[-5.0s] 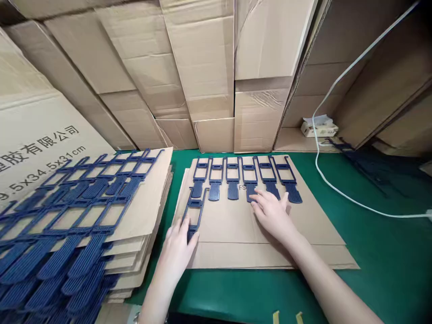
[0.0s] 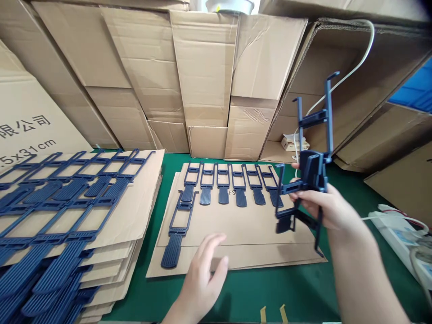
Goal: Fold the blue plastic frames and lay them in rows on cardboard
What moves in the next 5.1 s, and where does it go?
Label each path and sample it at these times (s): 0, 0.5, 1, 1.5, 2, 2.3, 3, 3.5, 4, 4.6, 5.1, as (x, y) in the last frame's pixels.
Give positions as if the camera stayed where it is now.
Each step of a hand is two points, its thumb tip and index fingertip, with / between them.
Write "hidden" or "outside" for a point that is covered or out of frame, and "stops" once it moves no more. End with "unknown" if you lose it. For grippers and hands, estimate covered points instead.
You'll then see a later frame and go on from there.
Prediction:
blue plastic frame: (297, 202) (239, 230) (202, 252) (202, 249) (202, 245) (202, 244) (201, 250) (201, 250) (203, 242) (203, 238) (204, 229)
blue plastic frame: (315, 151) (261, 168) (283, 167) (283, 168) (281, 167) stops
blue plastic frame: (308, 191) (262, 201) (276, 194) stops
left hand: (223, 258)/(225, 237) (232, 234)/(237, 232) (195, 256)/(192, 245) (207, 276)/(210, 253) (206, 264)/(217, 250) (209, 262)/(218, 250) (194, 238)/(191, 224) (197, 238)/(189, 222) (215, 263)/(216, 238) (203, 261)/(218, 241) (211, 243)/(215, 229)
right hand: (295, 192)/(291, 170) (254, 204)/(249, 183) (272, 196)/(267, 177) (273, 196)/(267, 177) stops

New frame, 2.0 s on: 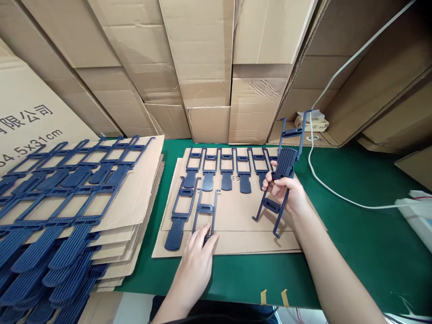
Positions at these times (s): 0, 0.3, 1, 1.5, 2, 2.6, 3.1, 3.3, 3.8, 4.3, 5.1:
blue plastic frame: (203, 229) (203, 229) (202, 235) (202, 235) (204, 227) (204, 223) (205, 215) (205, 215) (204, 212) (204, 216) (204, 216)
blue plastic frame: (289, 149) (288, 150) (286, 150) (286, 150) (286, 150) (286, 150) (287, 149) (287, 150) (286, 150) (258, 161) (155, 195)
blue plastic frame: (281, 180) (280, 180) (279, 180) (279, 180) (279, 180) (279, 179) (279, 179) (279, 179) (279, 180) (266, 197) (255, 209)
left hand: (206, 248)/(217, 235) (209, 246)/(218, 235) (194, 223)/(192, 210) (197, 224)/(190, 208) (214, 248)/(216, 224) (203, 245)/(218, 227) (211, 229)/(216, 215) (211, 226)/(211, 213) (211, 222)/(212, 211) (202, 211)/(211, 200) (156, 164)/(166, 151)
right hand: (276, 182)/(270, 163) (275, 182)/(269, 163) (275, 182)/(271, 164) (275, 182)/(270, 162) (275, 181)/(269, 163) (275, 181)/(268, 164) (276, 181)/(269, 164) (276, 182)/(269, 164) (276, 182)/(270, 162) (267, 205)/(246, 181) (263, 211)/(240, 204)

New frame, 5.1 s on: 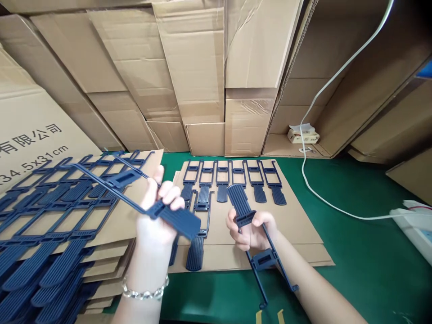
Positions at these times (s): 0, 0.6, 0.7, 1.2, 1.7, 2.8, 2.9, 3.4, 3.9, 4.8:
blue plastic frame: (152, 208) (219, 244) (220, 236) (228, 237) (228, 238) (221, 231) (221, 231) (212, 233) stops
blue plastic frame: (246, 221) (252, 218) (254, 214) (255, 216) (265, 214) (264, 212) (263, 211) (280, 194) (269, 286) (253, 250)
left hand: (153, 179)/(163, 167) (212, 240)/(233, 243) (211, 254)/(230, 255) (231, 276)/(227, 269) (229, 278)/(225, 270) (216, 269)/(223, 269) (214, 272)/(221, 271) (230, 298)/(250, 302) (236, 245)/(257, 255) (232, 238)/(236, 232)
right hand: (254, 224)/(232, 217) (257, 223)/(228, 211) (257, 220)/(231, 210) (253, 220)/(234, 216) (266, 217)/(248, 219) (264, 215)/(245, 213) (263, 216)/(244, 213) (282, 174)/(260, 179) (268, 307)/(285, 290) (255, 267)/(259, 240)

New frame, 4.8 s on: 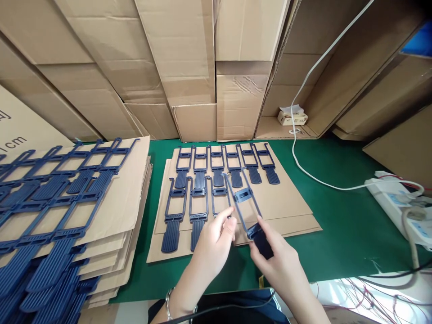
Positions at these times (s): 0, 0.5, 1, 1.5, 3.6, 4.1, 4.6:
blue plastic frame: (174, 214) (174, 214) (174, 214) (173, 215) (198, 225) stops
blue plastic frame: (252, 227) (248, 219) (241, 214) (237, 209) (263, 226) stops
flat cardboard sheet: (230, 184) (230, 184) (230, 184) (230, 184) (235, 192) (237, 192) (244, 191)
left hand: (234, 218)/(236, 213) (207, 244)/(215, 231) (193, 242)/(198, 231) (177, 233)/(178, 222) (166, 227)/(162, 217) (158, 229)/(158, 216) (163, 231)/(165, 224)
right hand: (256, 242)/(257, 218) (254, 231)/(257, 220) (249, 224)/(251, 222) (244, 220)/(248, 216) unknown

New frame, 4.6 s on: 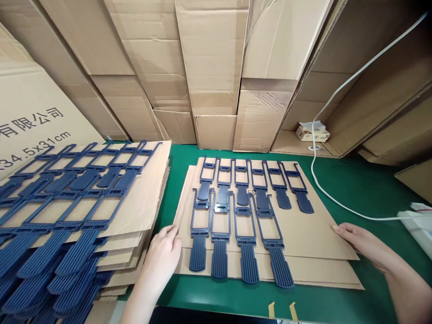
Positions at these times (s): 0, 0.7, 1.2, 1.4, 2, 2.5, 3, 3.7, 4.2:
flat cardboard sheet: (258, 204) (266, 205) (265, 205) (264, 206) (265, 207) (264, 206) (268, 215) (267, 217) (265, 212)
left hand: (175, 234)/(177, 226) (189, 237)/(187, 226) (188, 228)/(188, 242) (186, 236)/(182, 260) (189, 244)/(188, 236) (178, 242)/(186, 234) (187, 249)/(187, 255) (194, 253)/(185, 270) (196, 245)/(195, 234)
right hand: (332, 223)/(337, 236) (341, 220)/(340, 224) (338, 224)/(341, 231) (337, 222)/(342, 231) (342, 221)/(345, 230) (343, 222)/(343, 230) (348, 225)/(350, 235) (349, 226)/(350, 235) (347, 221)/(347, 231)

